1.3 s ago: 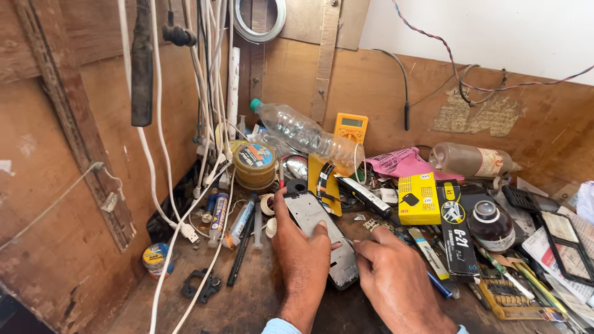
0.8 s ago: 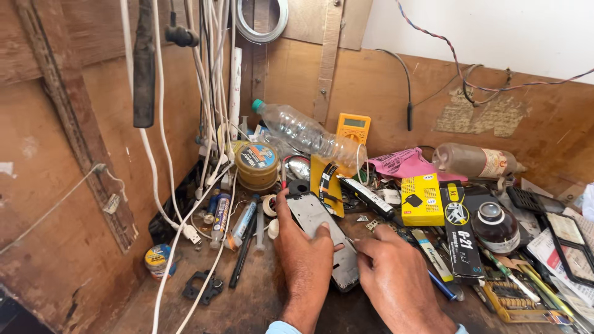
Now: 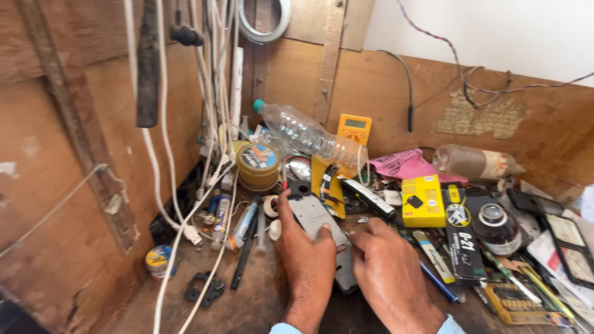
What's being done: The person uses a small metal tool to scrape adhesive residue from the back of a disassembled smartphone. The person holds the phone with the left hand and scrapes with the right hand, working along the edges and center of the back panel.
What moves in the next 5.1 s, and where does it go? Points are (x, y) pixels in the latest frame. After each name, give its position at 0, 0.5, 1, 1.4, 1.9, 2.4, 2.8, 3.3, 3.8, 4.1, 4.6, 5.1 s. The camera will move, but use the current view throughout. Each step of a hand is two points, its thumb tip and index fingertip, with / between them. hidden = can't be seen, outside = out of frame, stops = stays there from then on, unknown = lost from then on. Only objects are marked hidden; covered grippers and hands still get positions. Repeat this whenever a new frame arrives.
disassembled smartphone with grey metal panel: (325, 243) (324, 242) (321, 240) (325, 244) (331, 247) (328, 244) (328, 243) (328, 248) (328, 249) (327, 250) (332, 253) (332, 253)
small metal scraping tool: (351, 238) (345, 230) (345, 232) (349, 235) (357, 240) (356, 243) (360, 247) (353, 239) (350, 240) (348, 234) (348, 230) (352, 237)
left hand: (327, 229)/(289, 186) (327, 226)/(285, 184) (325, 227)/(288, 188) (328, 230)/(296, 190) (333, 232)/(300, 186) (330, 230)/(298, 188) (331, 229)/(300, 190) (329, 233)/(300, 195) stops
right hand: (357, 252)/(350, 239) (350, 241)/(347, 232) (353, 245)/(346, 236) (359, 246)/(349, 234) (362, 246)/(356, 236) (362, 250)/(359, 245) (367, 256)/(364, 252) (361, 250)/(355, 242) (359, 253)/(355, 242) (354, 241)/(350, 234) (355, 242)/(349, 229) (355, 241)/(349, 228)

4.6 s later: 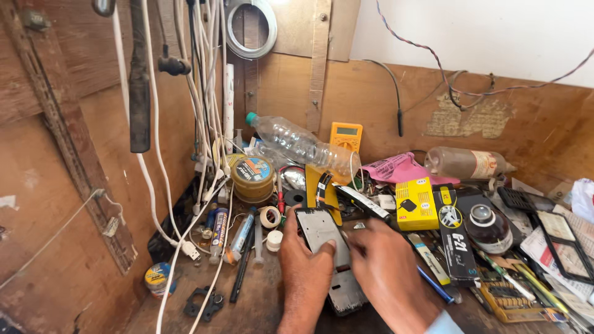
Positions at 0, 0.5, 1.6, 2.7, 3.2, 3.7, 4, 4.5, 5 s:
small metal scraping tool: (347, 237) (351, 243) (342, 221) (357, 230) (374, 276) (366, 268) (359, 259) (368, 272) (361, 262)
left hand: (332, 241)/(299, 203) (332, 244)/(300, 204) (332, 245)/(306, 206) (330, 240)/(301, 200) (325, 234)/(285, 199) (324, 234)/(282, 199) (327, 238)/(288, 203) (327, 238)/(288, 205) (324, 233)/(283, 199)
right hand: (354, 247)/(348, 235) (354, 247)/(348, 235) (345, 225)/(344, 222) (356, 234)/(359, 232) (373, 281)/(371, 266) (367, 275)/(364, 261) (367, 273)/(361, 259) (370, 277)/(366, 265) (365, 271)/(360, 261)

